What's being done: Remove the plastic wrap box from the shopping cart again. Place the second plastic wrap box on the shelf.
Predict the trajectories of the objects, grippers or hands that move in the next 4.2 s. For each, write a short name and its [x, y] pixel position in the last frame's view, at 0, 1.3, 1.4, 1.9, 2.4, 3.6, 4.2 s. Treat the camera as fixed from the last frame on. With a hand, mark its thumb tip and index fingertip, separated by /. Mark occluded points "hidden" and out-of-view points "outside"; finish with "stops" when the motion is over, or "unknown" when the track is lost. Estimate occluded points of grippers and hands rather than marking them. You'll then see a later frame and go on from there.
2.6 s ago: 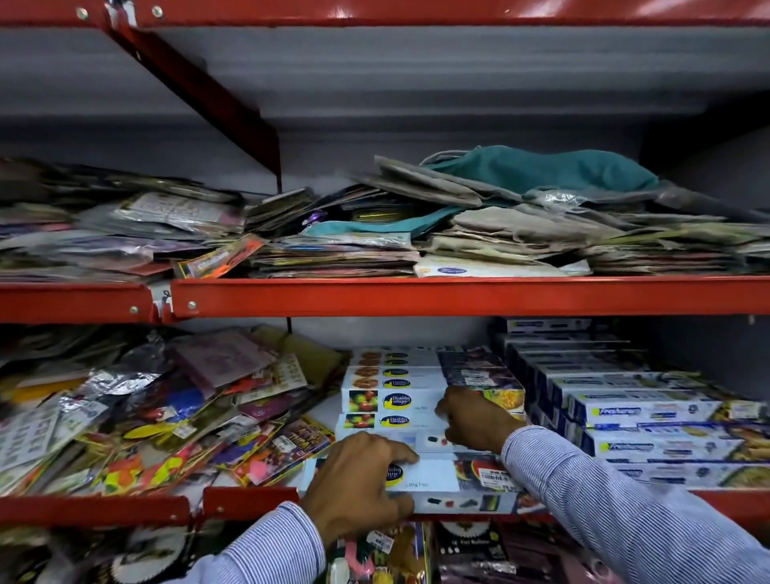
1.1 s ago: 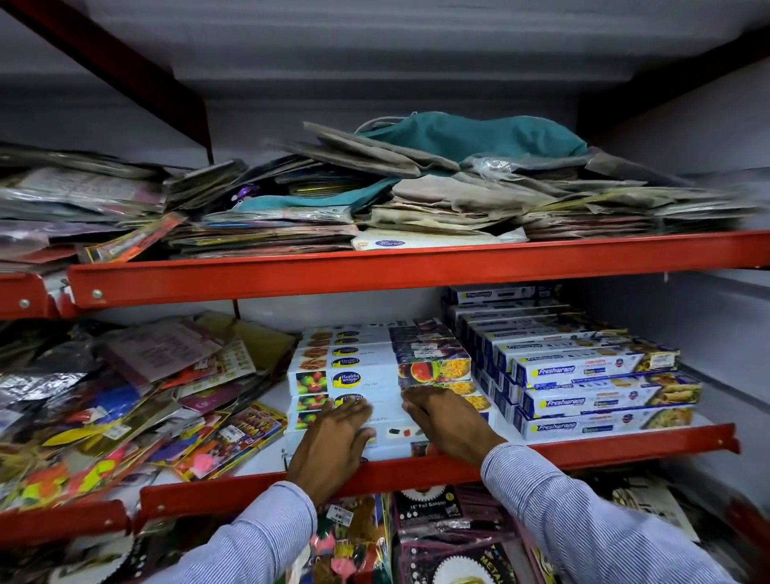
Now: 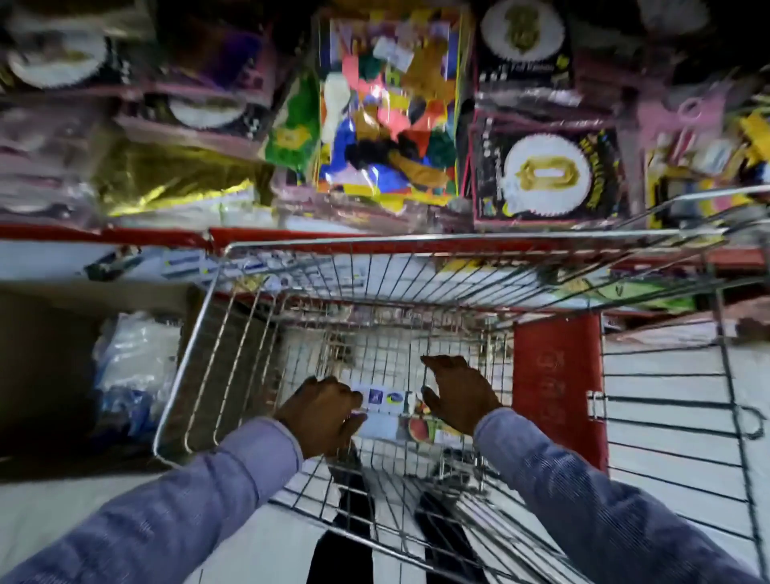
light blue plastic wrap box: [383, 400] [397, 349] [394, 328] outside hidden outside outside
light blue plastic wrap box: [378, 427] [384, 410] [385, 397] [493, 173] hidden outside outside
left hand: [367, 412]/[358, 407] [367, 419]/[378, 395] [374, 414]/[383, 384] [458, 258]/[483, 99] unknown
right hand: [425, 389]/[425, 354] [413, 368]/[412, 330] [413, 354]/[412, 311] outside unknown

